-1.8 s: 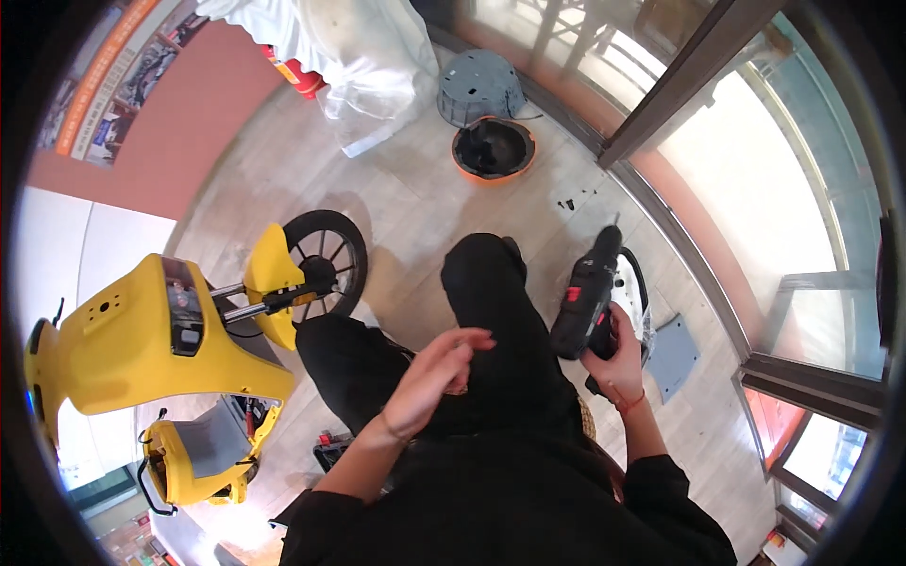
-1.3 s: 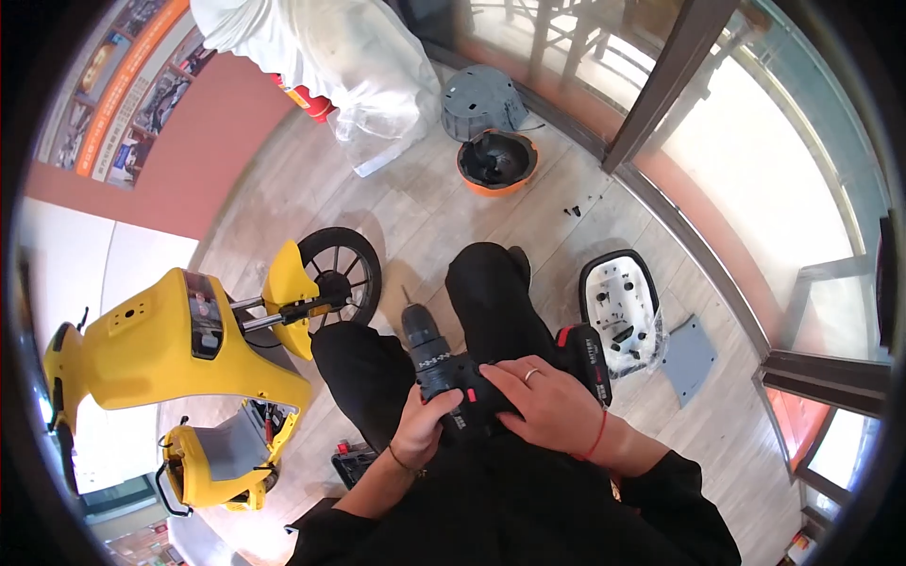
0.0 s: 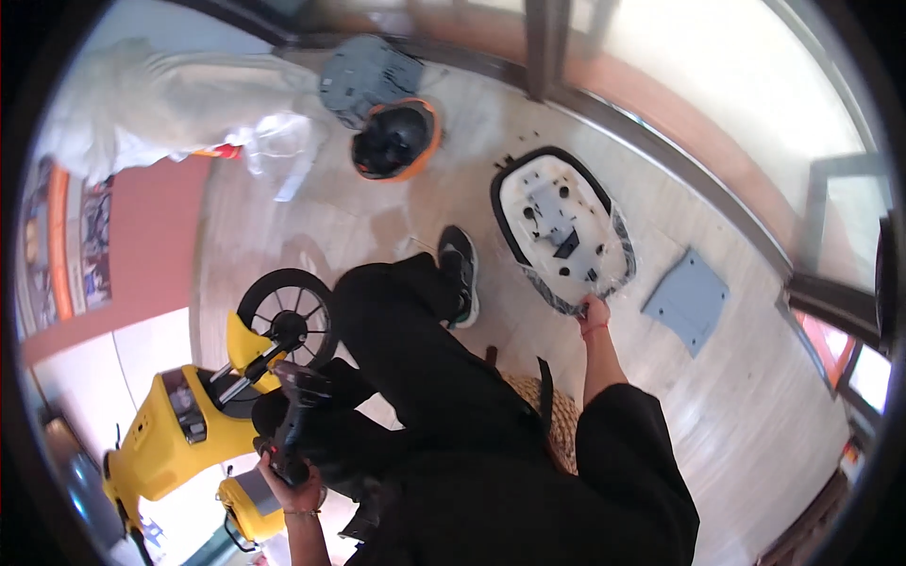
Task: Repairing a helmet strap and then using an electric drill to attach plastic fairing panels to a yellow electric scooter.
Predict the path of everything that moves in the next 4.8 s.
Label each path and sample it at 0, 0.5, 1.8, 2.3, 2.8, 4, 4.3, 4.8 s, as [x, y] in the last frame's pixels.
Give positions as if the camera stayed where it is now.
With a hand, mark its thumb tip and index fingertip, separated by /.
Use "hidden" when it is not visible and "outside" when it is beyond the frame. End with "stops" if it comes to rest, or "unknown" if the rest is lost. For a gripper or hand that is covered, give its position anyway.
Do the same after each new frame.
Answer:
black cordless drill: [292, 432] [293, 462] [282, 451] [277, 363] [152, 398] [146, 440] [141, 434] [136, 441]
scooter seat with white underside: [561, 231] [443, 187] [349, 232] [339, 223] stops
wicker chair with wooden rim: [549, 417] [549, 417] [549, 417] [549, 417] [506, 499] [421, 493] [321, 542] hidden
left hand: [263, 452]/[276, 447] [273, 468]/[282, 451] [292, 461]/[300, 457] [251, 364]/[279, 354] [128, 378]/[163, 383] [133, 437]/[147, 441] [130, 434]/[146, 431] [132, 443]/[142, 438]
right hand: [584, 298]/[589, 293] [513, 256]/[517, 245] [418, 260]/[420, 258] [607, 380]/[609, 374] outside [497, 536]/[508, 527] outside/[530, 550] unknown

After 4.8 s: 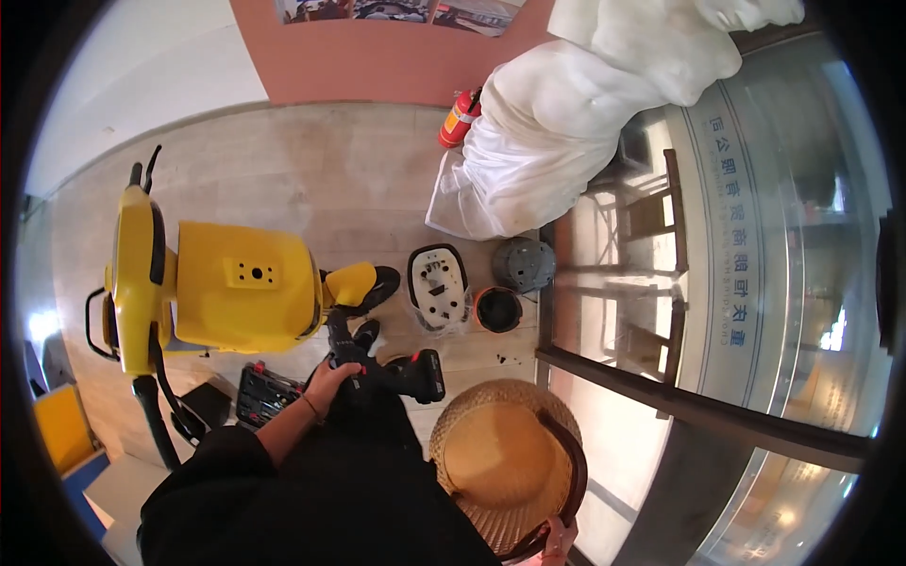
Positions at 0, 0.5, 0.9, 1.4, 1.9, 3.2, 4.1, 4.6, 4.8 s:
black cordless drill: [362, 368] [306, 419] [294, 449] [294, 435] [285, 409] [319, 201] [246, 112] [204, 115] [196, 143]
wicker chair with wooden rim: [507, 464] [526, 394] [489, 356] [338, 208] [232, 112] [301, 126] [354, 124] stops
left hand: [356, 366]/[357, 363] [295, 415]/[296, 407] [283, 452]/[283, 433] [273, 443]/[283, 426] [265, 421]/[276, 391] [304, 203]/[313, 215] [236, 93]/[242, 105] [227, 174]/[230, 174] [252, 197]/[251, 195]
right hand: [551, 514]/[555, 511] [622, 426]/[620, 426] [703, 291]/[683, 278] [504, 14]/[486, 17] outside [340, 90]/[343, 88] [277, 94]/[240, 100] [218, 99]/[208, 108] [198, 127]/[194, 139]

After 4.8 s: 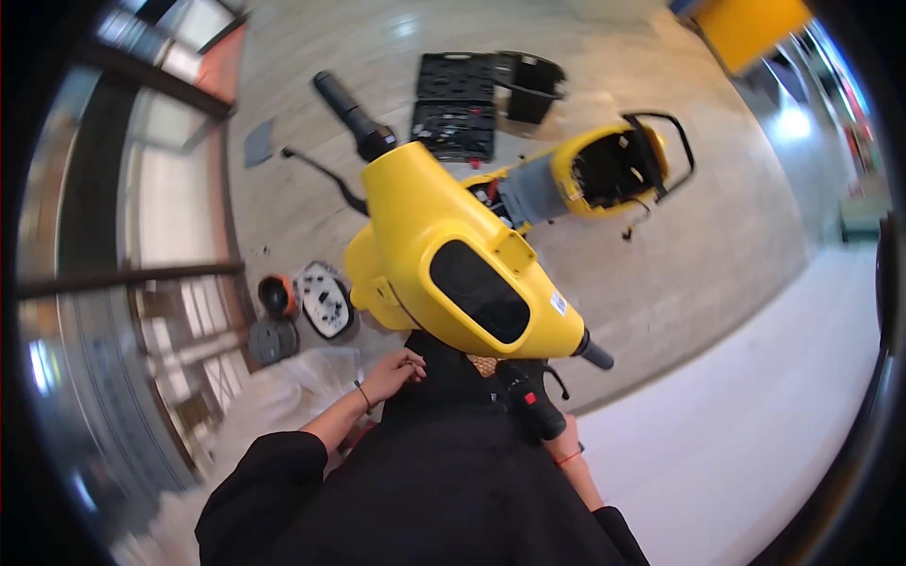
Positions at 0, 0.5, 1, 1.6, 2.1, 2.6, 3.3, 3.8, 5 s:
black cordless drill: [531, 400] [520, 404] [499, 372] [502, 413] [507, 398] [502, 397] [501, 391] [503, 389] [500, 383]
left hand: [416, 366]/[423, 365] [434, 390]/[438, 386] [426, 355]/[448, 348] [463, 401]/[475, 397] [462, 374]/[483, 369] [465, 374]/[478, 371] [458, 366]/[471, 360] [460, 367]/[473, 368] [380, 344]/[387, 343]
right hand: [533, 418]/[536, 403] [527, 404]/[519, 391] [495, 386]/[493, 378] [496, 423]/[495, 410] [513, 398]/[508, 387] [508, 397]/[503, 385] [504, 394]/[501, 382] [505, 392]/[505, 380] [498, 394]/[499, 385]

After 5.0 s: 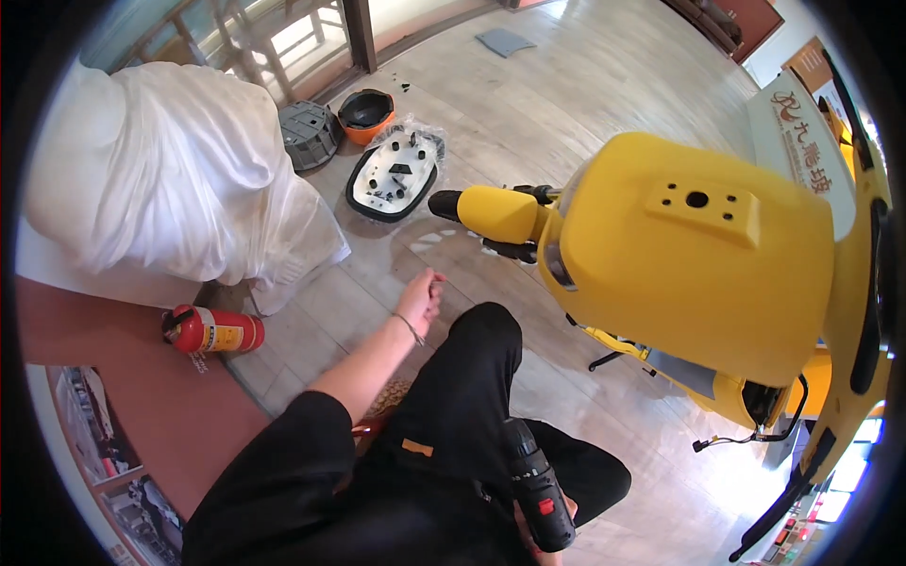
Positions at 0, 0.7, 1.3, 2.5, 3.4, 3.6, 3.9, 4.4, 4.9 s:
black cordless drill: [537, 488] [551, 444] [535, 469] [559, 520] [554, 504] [557, 508] [578, 522] [609, 542] [619, 543]
metal screwdriver bit: hidden hidden [469, 324] [591, 477] [593, 464] [602, 470] [602, 468] [621, 507] [577, 468]
left hand: [433, 270]/[441, 280] [402, 227]/[400, 229] [479, 304]/[488, 307] [598, 499]/[588, 487] [602, 451]/[589, 456] [610, 456]/[598, 464] [620, 476]/[609, 472] [628, 532]/[631, 516] [639, 539]/[654, 499]
right hand: [515, 498]/[533, 489] [519, 443]/[533, 435] [504, 486]/[516, 473] [524, 541]/[541, 524] [514, 523]/[530, 512] [517, 523]/[534, 512] [517, 525]/[535, 515] [564, 560]/[553, 514] [575, 564]/[564, 517]

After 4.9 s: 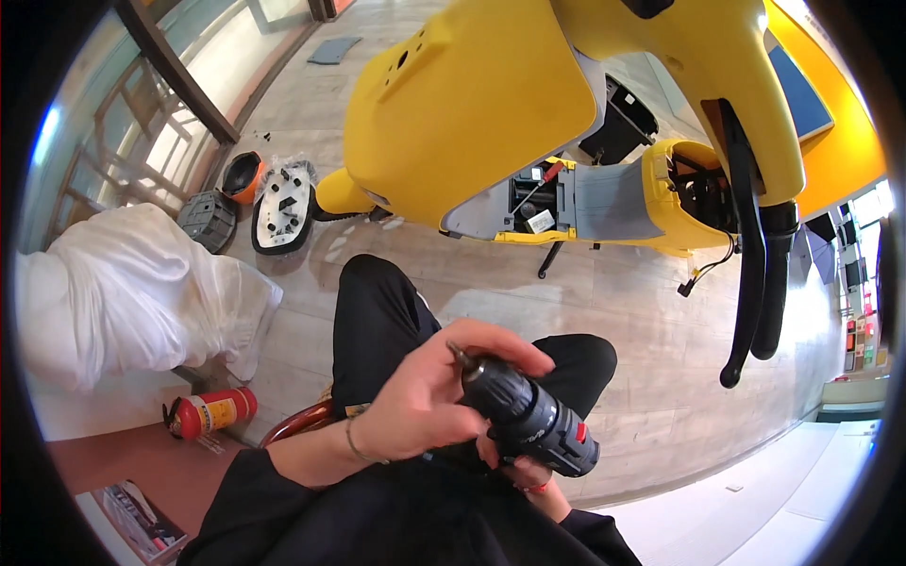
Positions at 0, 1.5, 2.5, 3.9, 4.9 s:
black cordless drill: [535, 422] [532, 447] [480, 366] [446, 300] [516, 170]
wicker chair with wooden rim: [303, 422] [303, 422] [316, 474] [382, 382] [382, 382]
metal screwdriver bit: [459, 354] [526, 372] [407, 335] [383, 270] [501, 123]
left hand: [493, 399]/[506, 343] [493, 467]/[510, 382] [314, 434]/[305, 418] [314, 224]/[312, 201] [376, 225]/[367, 167]
right hand: [519, 468]/[488, 416] [537, 496]/[487, 432] [489, 420]/[440, 392] [421, 341]/[424, 322] [476, 214]/[502, 189]

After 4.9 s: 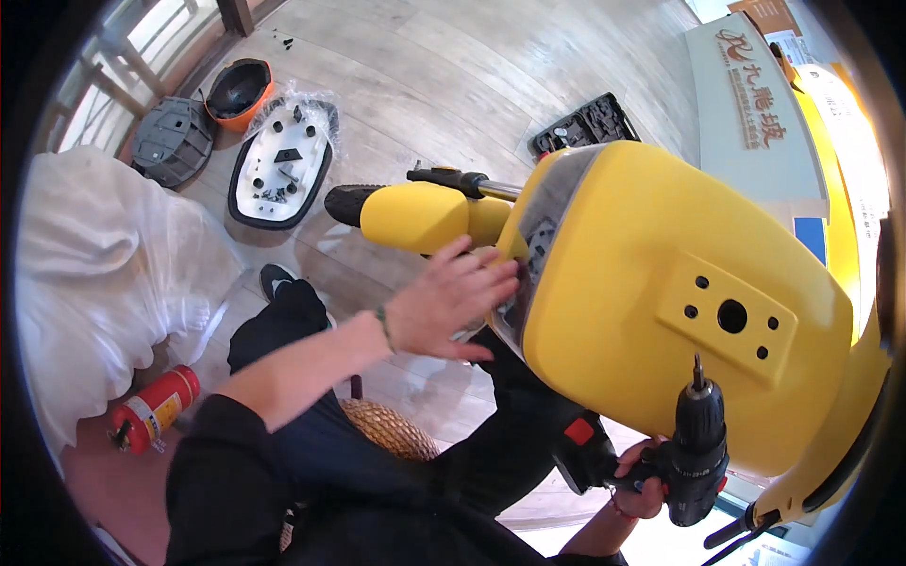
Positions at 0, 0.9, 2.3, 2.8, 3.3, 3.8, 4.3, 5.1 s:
black cordless drill: [694, 456] [698, 473] [372, 237] [380, 238] [395, 244] [400, 246] [402, 248] [411, 258]
metal screwdriver bit: [698, 368] [715, 406] hidden [445, 183] [454, 188] [463, 189] stops
left hand: [484, 353]/[512, 282] [418, 156]/[487, 134] [392, 255]/[401, 238] [369, 262]/[382, 236] [389, 263]/[395, 239] [391, 269]/[394, 251] [393, 267]/[397, 247] [402, 275]/[403, 269]
right hand: [651, 479]/[659, 427] [655, 462]/[656, 437] [662, 397]/[688, 386] [665, 336]/[712, 304] [678, 340]/[714, 301] [679, 341]/[715, 304] [665, 338]/[704, 299] [654, 352]/[699, 312]

